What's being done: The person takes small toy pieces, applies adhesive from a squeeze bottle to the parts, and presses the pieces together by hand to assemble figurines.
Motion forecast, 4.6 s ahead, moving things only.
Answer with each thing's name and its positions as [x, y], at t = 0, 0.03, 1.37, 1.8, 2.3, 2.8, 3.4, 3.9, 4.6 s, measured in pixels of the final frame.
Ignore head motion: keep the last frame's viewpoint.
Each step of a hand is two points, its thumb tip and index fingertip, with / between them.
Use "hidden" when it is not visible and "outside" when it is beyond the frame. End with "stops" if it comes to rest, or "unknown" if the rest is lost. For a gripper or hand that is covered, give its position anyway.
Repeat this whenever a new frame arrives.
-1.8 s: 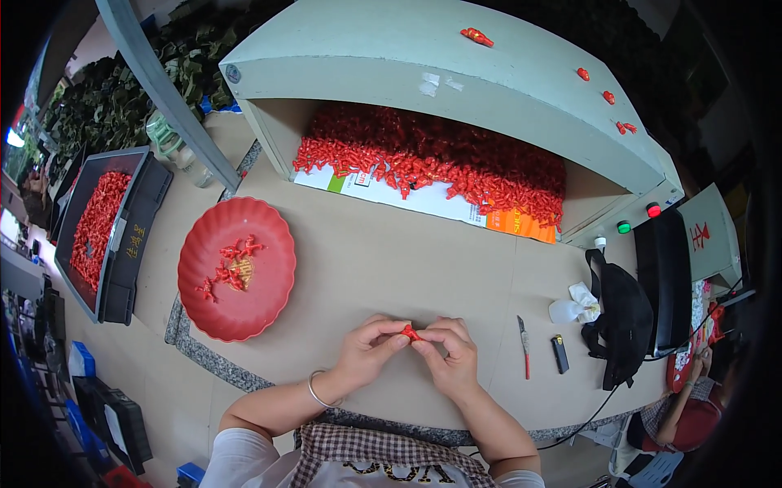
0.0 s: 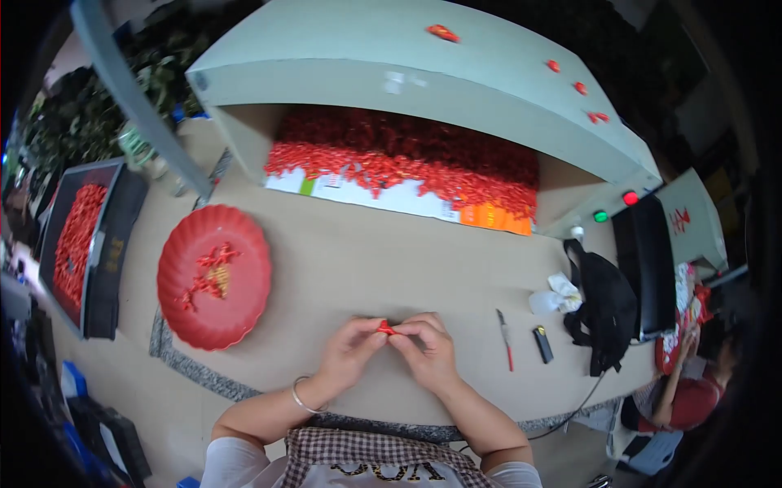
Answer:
red toy figurine: [385, 327] [384, 328] [387, 334] [388, 331] [394, 337] [394, 336] [396, 336] [400, 338] [398, 346]
left hand: [382, 338]/[385, 325] [380, 338]/[383, 325] [381, 344]/[383, 326] [382, 341]/[384, 322] [386, 340]/[393, 323] [385, 342]/[392, 324] [391, 354]/[394, 322] [396, 348]/[399, 325] [389, 335]/[401, 329]
right hand: [394, 336]/[399, 330] [394, 335]/[398, 329] [393, 343]/[398, 334] [392, 343]/[399, 333] [409, 340]/[408, 327] [409, 340]/[405, 335] [414, 338]/[409, 333] [419, 330]/[413, 325] [407, 334]/[407, 334]

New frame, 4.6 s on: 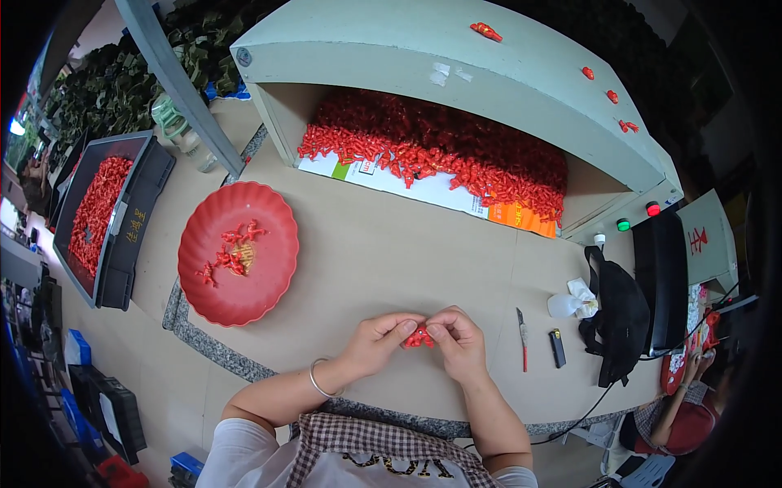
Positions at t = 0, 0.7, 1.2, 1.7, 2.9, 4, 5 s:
red toy figurine: [419, 337] [416, 336] [410, 323] [409, 320] [407, 315] hidden [407, 312]
white glue squeeze bottle: [562, 305] [562, 305] [562, 305] [562, 305] [466, 333] [457, 339] [459, 340]
left hand: [412, 325]/[424, 320] [411, 330]/[416, 313] [416, 338]/[420, 308] [410, 332]/[416, 310] [396, 316]/[412, 298] unknown
right hand: [430, 325]/[430, 325] [428, 328]/[429, 326] [450, 322]/[450, 314] [574, 342]/[588, 333] [464, 342]/[478, 323] [448, 343]/[471, 327] [449, 343]/[473, 329]

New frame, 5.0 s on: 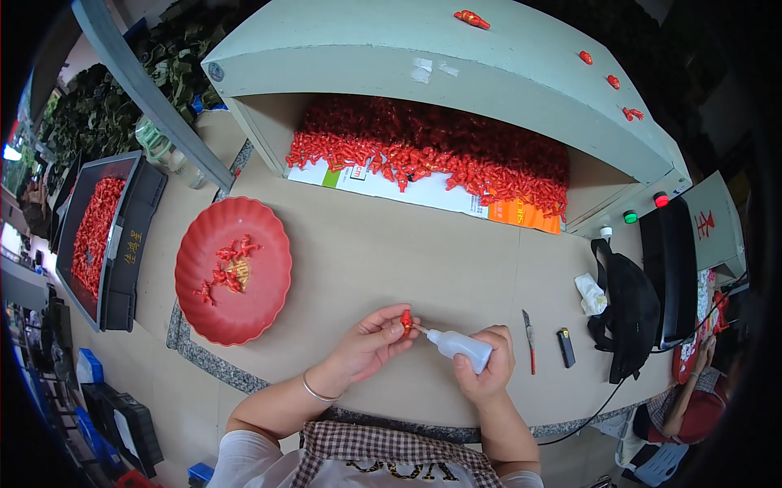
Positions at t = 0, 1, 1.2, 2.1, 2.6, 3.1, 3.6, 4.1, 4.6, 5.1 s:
red toy figurine: [407, 322] [406, 320] [408, 324] [403, 325] [398, 313] [394, 311] [394, 311] [399, 316] [407, 322] [408, 329]
white glue squeeze bottle: [462, 349] [458, 350] [486, 333] [567, 308] stops
small red toy limb piece: hidden hidden hidden hidden hidden hidden hidden [442, 258] [427, 330] [422, 337]
left hand: [396, 326]/[408, 306] [396, 326]/[406, 308] [397, 328]/[408, 311] [409, 336]/[412, 311] [392, 317]/[403, 299] [392, 326]/[399, 294] [393, 326]/[398, 294] [399, 327]/[403, 302] [403, 334]/[410, 310] [402, 337]/[412, 319]
right hand: [452, 353]/[475, 338] [448, 353]/[473, 338] [485, 340]/[500, 321] [580, 322]/[605, 306] [403, 199]/[399, 190] [347, 177]/[341, 170] [345, 177]/[343, 170] [435, 263]/[437, 255] [431, 339]/[433, 328] [428, 343]/[430, 336]

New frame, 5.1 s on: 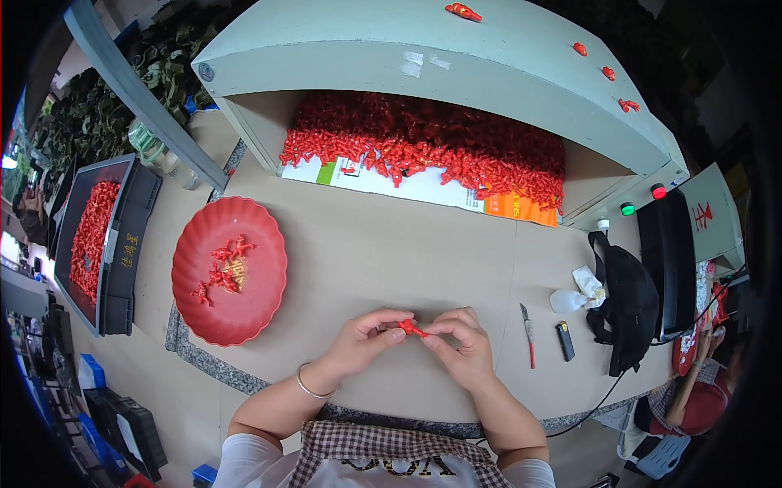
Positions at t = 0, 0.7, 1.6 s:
left hand: [400, 333]/[410, 316] [399, 335]/[410, 324] [399, 339]/[411, 332]

